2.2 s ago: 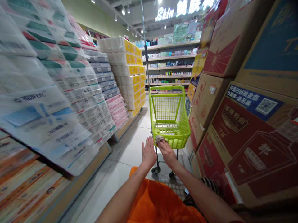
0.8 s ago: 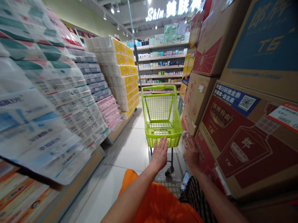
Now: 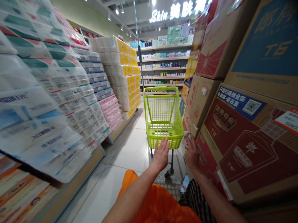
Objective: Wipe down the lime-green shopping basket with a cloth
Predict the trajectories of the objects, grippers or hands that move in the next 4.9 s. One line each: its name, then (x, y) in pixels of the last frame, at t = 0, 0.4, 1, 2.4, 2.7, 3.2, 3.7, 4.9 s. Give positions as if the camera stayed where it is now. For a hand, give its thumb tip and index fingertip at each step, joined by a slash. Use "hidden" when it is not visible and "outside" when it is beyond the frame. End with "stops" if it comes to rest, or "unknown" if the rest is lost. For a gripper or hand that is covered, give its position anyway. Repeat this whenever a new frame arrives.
small whitish cloth: (187, 136) (187, 137) (167, 134) (162, 134) (181, 132) (177, 133) (163, 135) (176, 133)
left hand: (164, 156)/(169, 143) (162, 157)/(167, 143) (151, 148)/(152, 135) (151, 146)/(153, 134) (151, 146)/(154, 134) (155, 149)/(158, 136) unknown
right hand: (188, 151)/(185, 139) (188, 150)/(186, 139) (166, 141)/(160, 135) (165, 142)/(159, 136) (180, 141)/(174, 133) (180, 141)/(174, 134) (169, 144)/(163, 138) (178, 142)/(172, 133)

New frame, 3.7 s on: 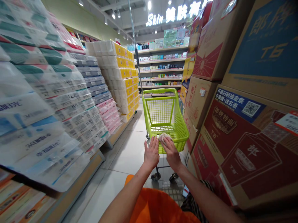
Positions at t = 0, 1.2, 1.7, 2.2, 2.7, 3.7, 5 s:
lime-green shopping basket cart: hidden (164, 123) (164, 123) (160, 125) (155, 125) (149, 129) (149, 130)
small whitish cloth: (163, 138) (177, 135) (179, 134) (183, 131) (184, 133) (143, 124) (190, 128)
right hand: (170, 147)/(163, 140) (179, 145)/(173, 136) (181, 141)/(176, 134) (186, 140)/(179, 133) (186, 141)/(181, 131) (148, 132)/(141, 124) (187, 135)/(183, 126)

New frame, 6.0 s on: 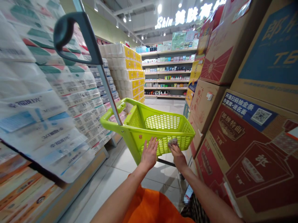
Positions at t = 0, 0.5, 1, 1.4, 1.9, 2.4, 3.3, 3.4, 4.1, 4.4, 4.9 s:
small whitish cloth: (173, 143) (161, 147) (148, 137) (127, 136) (137, 126) (155, 128) (171, 127) (175, 127) (109, 77) (117, 90) (135, 148)
left hand: (154, 153)/(157, 142) (146, 154)/(149, 142) (134, 156)/(136, 142) (121, 157)/(120, 143) (128, 150)/(127, 136) (143, 136)/(144, 125) unknown
right hand: (177, 151)/(168, 144) (165, 153)/(157, 147) (153, 149)/(146, 142) (133, 149)/(124, 143) (141, 137)/(132, 129) (160, 135)/(153, 128) (176, 133)/(170, 128) (178, 133)/(172, 127) (117, 95)/(106, 89) (123, 107)/(113, 102) (140, 150)/(132, 149)

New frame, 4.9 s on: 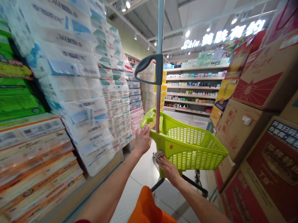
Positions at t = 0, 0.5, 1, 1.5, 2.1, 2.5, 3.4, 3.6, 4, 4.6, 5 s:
lime-green shopping basket cart: (182, 144) (186, 142) (191, 140) (190, 139) (190, 140) (188, 140) (185, 138) stops
small whitish cloth: (158, 157) (177, 134) (190, 133) (192, 136) (191, 136) (198, 139) (195, 131) (173, 125) (176, 126) (195, 131) (198, 133)
left hand: (148, 139)/(151, 129) (155, 135)/(155, 127) (178, 142)/(176, 133) (192, 141)/(187, 134) (189, 136)/(190, 131) (194, 135)/(195, 132) (195, 133)/(195, 129) (176, 125)/(176, 122) (180, 126)/(181, 124) (195, 135)/(195, 131) (198, 135)/(198, 132)
right hand: (162, 161)/(154, 157) (179, 148)/(173, 140) (195, 144)/(188, 135) (202, 142)/(191, 134) (216, 144)/(212, 136) (203, 138)/(200, 144) (204, 135)/(201, 138) (206, 137)/(201, 137) (205, 138)/(200, 136) stops

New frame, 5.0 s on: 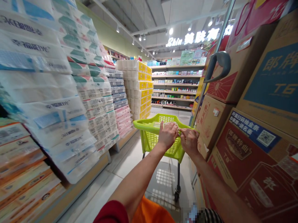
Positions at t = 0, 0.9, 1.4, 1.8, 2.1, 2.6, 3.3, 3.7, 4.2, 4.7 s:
lime-green shopping basket cart: (164, 134) (163, 134) (164, 135) (163, 135) (163, 134) (165, 132) (158, 132) (157, 135) (156, 139) (158, 139)
small whitish cloth: (176, 128) (175, 128) (165, 129) (171, 127) (165, 128) (161, 129) (171, 132) (162, 133) (146, 139) (149, 140)
left hand: (175, 130)/(176, 127) (175, 130)/(175, 127) (167, 125)/(168, 123) (170, 129)/(171, 126) (165, 127)/(166, 124) (163, 128)/(161, 127) (170, 133)/(171, 129) (160, 135)/(162, 131) (144, 141)/(146, 137) (147, 142)/(150, 138)
right hand: (183, 133)/(178, 131) (184, 134)/(179, 131) (186, 133)/(181, 130) (185, 133)/(181, 131) (186, 132)/(181, 130) (185, 127)/(183, 123) (182, 133)/(177, 132) (181, 135)/(181, 131) (180, 136)/(182, 133) (183, 138)/(182, 134)

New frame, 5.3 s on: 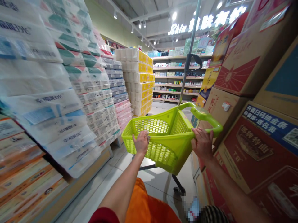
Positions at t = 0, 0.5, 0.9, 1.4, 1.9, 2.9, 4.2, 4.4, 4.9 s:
small whitish cloth: (148, 136) (156, 137) (153, 137) (193, 148) (187, 156) (172, 158) (155, 144) (146, 155) (129, 156)
left hand: (148, 135)/(151, 131) (156, 136)/(158, 132) (153, 135)/(155, 131) (184, 146)/(191, 144) (153, 148)/(152, 136) (174, 158)/(175, 160) (140, 163)/(139, 155) (130, 167)/(129, 157) (122, 169)/(120, 160)
right hand: (195, 138)/(191, 129) (197, 139)/(192, 130) (198, 143)/(194, 133) (196, 151)/(196, 140) (190, 159)/(184, 151) (172, 172)/(172, 158) (157, 156)/(150, 152) (146, 159)/(140, 158) (127, 159)/(124, 158)

